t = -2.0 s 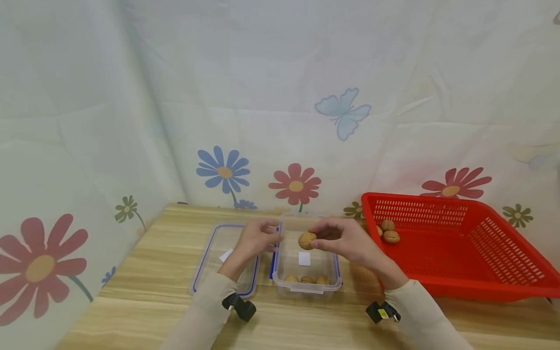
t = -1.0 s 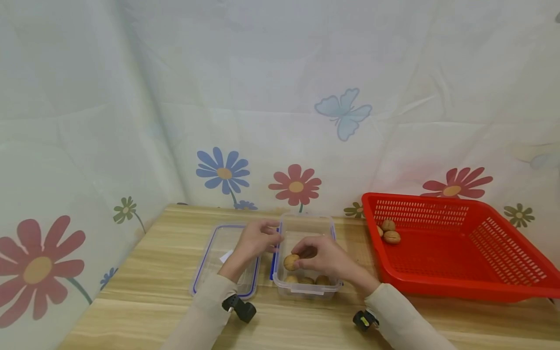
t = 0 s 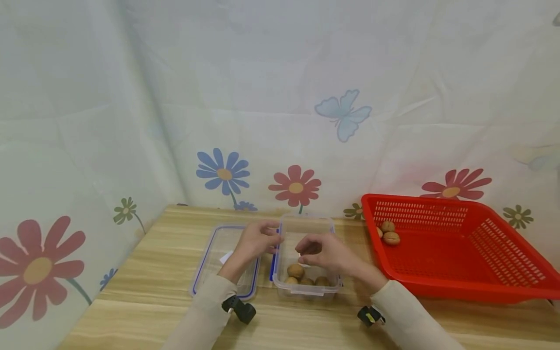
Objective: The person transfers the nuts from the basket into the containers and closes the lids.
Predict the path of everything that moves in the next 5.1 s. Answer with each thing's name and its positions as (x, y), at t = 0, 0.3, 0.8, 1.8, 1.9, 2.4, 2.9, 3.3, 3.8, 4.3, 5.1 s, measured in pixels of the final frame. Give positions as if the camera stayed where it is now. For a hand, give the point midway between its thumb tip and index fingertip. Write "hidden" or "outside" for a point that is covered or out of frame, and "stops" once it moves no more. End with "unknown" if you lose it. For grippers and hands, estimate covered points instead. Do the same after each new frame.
brown walnut: (391, 238) (391, 238) (391, 238) (391, 238) (391, 238) (391, 238) (391, 238) (390, 239) (390, 242) (386, 227) (368, 197)
right hand: (292, 254) (300, 241) (322, 214) (374, 204) (377, 206) (381, 218) (382, 229) (380, 234) (378, 239) (376, 223) (362, 196)

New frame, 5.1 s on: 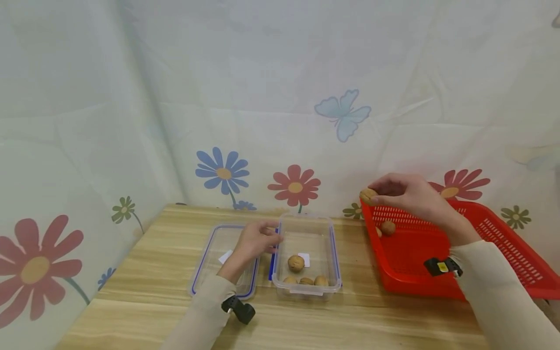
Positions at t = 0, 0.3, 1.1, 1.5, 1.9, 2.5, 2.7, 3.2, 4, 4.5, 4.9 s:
brown walnut: (368, 196) (356, 202) (321, 242) (313, 255) (312, 262) (309, 269) stops
right hand: (362, 195) (350, 202) (315, 240) (308, 253) (305, 259) (300, 266) (300, 266) (306, 255) (341, 210) (363, 202) (373, 207)

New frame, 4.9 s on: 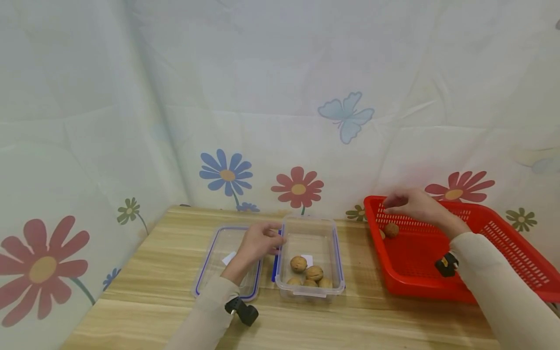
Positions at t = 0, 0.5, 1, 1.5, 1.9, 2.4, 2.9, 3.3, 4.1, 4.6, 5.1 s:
brown walnut: (391, 230) (391, 230) (392, 231) (396, 237) (398, 237) (396, 232) (387, 210) (380, 204) (358, 218) (344, 235) (335, 247)
right hand: (376, 209) (381, 217) (382, 225) (383, 233) (383, 234) (382, 229) (377, 209) (372, 202) (352, 218) (339, 233) (329, 245)

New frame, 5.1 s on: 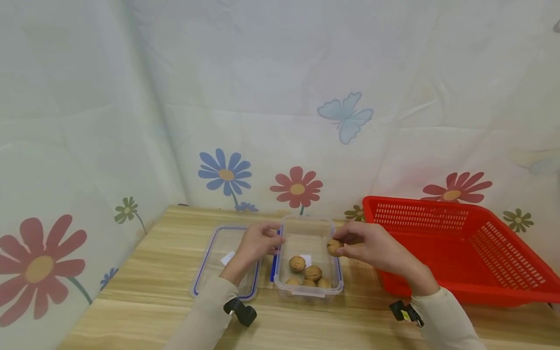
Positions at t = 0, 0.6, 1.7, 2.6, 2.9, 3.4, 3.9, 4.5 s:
brown walnut: (334, 247) (330, 257) (327, 268) stops
right hand: (327, 245) (322, 256) (319, 264) (330, 247) (352, 225) (372, 197) (376, 199) (373, 215)

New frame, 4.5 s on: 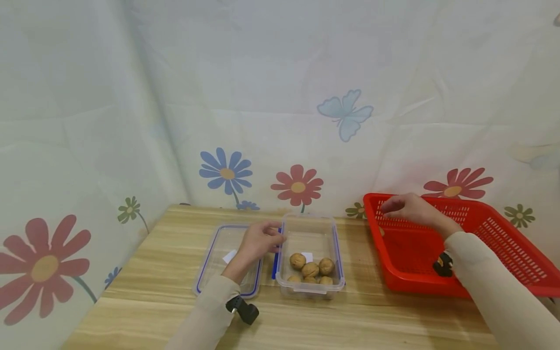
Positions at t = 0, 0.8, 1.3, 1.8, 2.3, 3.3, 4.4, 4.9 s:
small brown walnut: (382, 231) (382, 231) (387, 236) (387, 222) (383, 205) (337, 223) (299, 259) (295, 266)
right hand: (373, 212) (367, 229) (372, 234) (373, 220) (372, 204) (329, 222) (294, 255) (288, 264)

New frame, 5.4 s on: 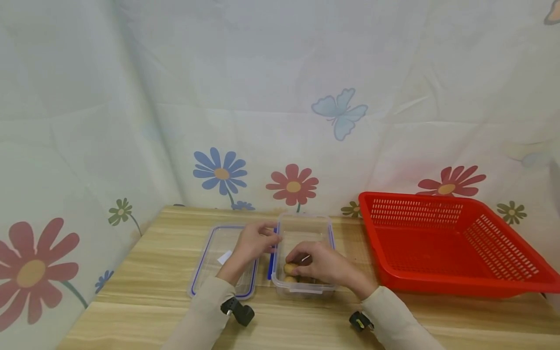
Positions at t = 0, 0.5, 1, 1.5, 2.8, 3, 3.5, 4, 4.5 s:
clear lid with blue seal: (222, 262) (222, 262) (222, 262) (222, 262) (225, 261) (222, 261) (211, 264) (208, 254) (222, 241)
left hand: (274, 230) (274, 229) (269, 224) (247, 214) (203, 236) (201, 241) (189, 244) (185, 232) (196, 219)
right hand: (284, 265) (291, 256) (281, 247) (258, 234) (238, 244) (238, 247) (236, 250) (236, 243) (251, 228)

